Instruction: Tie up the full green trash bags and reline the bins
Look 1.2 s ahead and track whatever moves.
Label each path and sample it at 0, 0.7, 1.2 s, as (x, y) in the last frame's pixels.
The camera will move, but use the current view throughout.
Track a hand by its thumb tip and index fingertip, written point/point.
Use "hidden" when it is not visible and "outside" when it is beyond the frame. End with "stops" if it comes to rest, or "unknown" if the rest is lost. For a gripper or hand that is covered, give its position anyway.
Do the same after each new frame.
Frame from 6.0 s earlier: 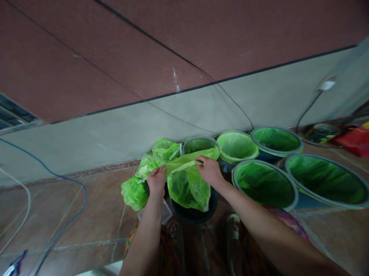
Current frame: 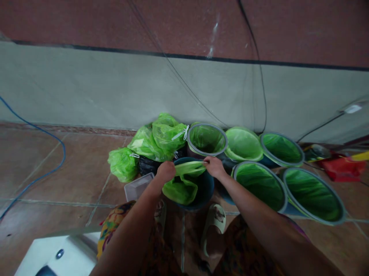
green plastic bin liner: (183, 180) (190, 179) (192, 184)
right hand: (204, 163)/(202, 164) (204, 163)/(204, 165) (206, 169)/(208, 172)

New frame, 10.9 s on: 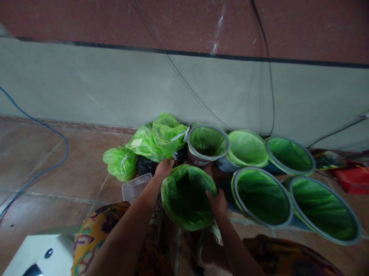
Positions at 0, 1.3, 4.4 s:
green plastic bin liner: (189, 197) (191, 198) (191, 189)
dark blue round bin: (189, 200) (191, 201) (191, 192)
left hand: (172, 161)/(171, 163) (184, 166)/(180, 160) (173, 171)/(172, 167)
right hand: (210, 190)/(216, 188) (197, 162)/(195, 163) (202, 170)/(204, 171)

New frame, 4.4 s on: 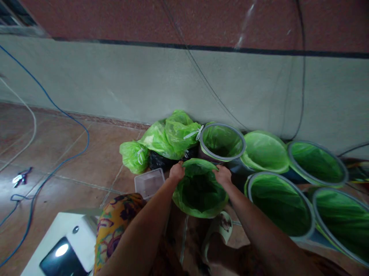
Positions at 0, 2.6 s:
gray bin rim ring: (222, 141) (197, 181)
right hand: (213, 171)/(214, 172) (223, 193)/(225, 193)

